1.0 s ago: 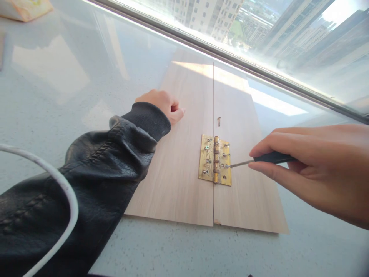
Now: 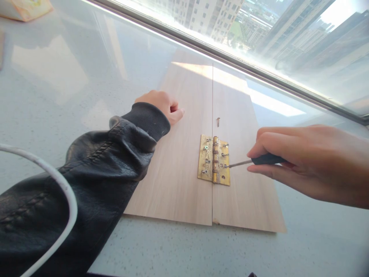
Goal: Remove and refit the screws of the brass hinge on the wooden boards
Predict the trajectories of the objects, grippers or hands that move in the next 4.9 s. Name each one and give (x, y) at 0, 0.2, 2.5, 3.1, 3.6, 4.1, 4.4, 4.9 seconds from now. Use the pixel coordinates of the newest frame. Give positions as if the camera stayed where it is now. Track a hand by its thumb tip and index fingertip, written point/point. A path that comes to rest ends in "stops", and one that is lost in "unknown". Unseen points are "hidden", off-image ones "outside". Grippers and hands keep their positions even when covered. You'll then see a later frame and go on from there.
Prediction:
black-handled screwdriver: (258, 161) (258, 159) (247, 166) (265, 150) (227, 115) (242, 146) (259, 182) (252, 184)
small metal screw: (218, 122) (218, 122) (218, 122) (218, 122) (219, 123) (226, 147) (236, 175) (232, 177)
right hand: (252, 160)/(260, 164) (248, 159)/(257, 161) (261, 169)/(281, 169) (247, 159)/(270, 160) (217, 118)/(221, 113) unknown

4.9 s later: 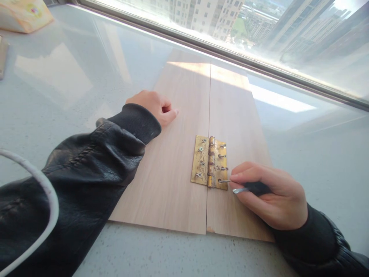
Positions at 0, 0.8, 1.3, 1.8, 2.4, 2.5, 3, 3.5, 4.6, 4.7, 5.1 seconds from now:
black-handled screwdriver: (250, 189) (247, 196) (248, 191) (245, 183) (251, 178) (248, 176) (245, 172) (252, 180) (250, 187) (250, 187) (248, 183)
right hand: (235, 181)/(236, 185) (235, 185)/(231, 187) (235, 182)/(227, 183) (228, 180)/(228, 180) (227, 177)/(237, 186) (226, 175)/(237, 185) (224, 171)/(234, 182) (230, 176)/(225, 178) (226, 187)/(225, 182) (228, 184)/(225, 183) (226, 181)/(225, 181)

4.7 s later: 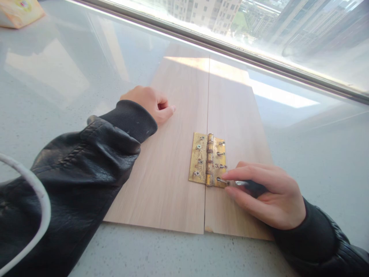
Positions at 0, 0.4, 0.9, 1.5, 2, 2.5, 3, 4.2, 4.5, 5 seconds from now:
black-handled screwdriver: (250, 185) (247, 182) (248, 182) (246, 181) (247, 184) (244, 181) (245, 182) (243, 179) (246, 182) (244, 175)
right hand: (227, 183)/(223, 181) (225, 179)/(224, 179) (225, 181)/(224, 179) (227, 179)/(226, 181) (228, 180)/(222, 178) (227, 179)/(227, 183) (227, 179)/(227, 182) (226, 178)/(227, 179) (226, 179)/(224, 182) (225, 172)/(229, 180)

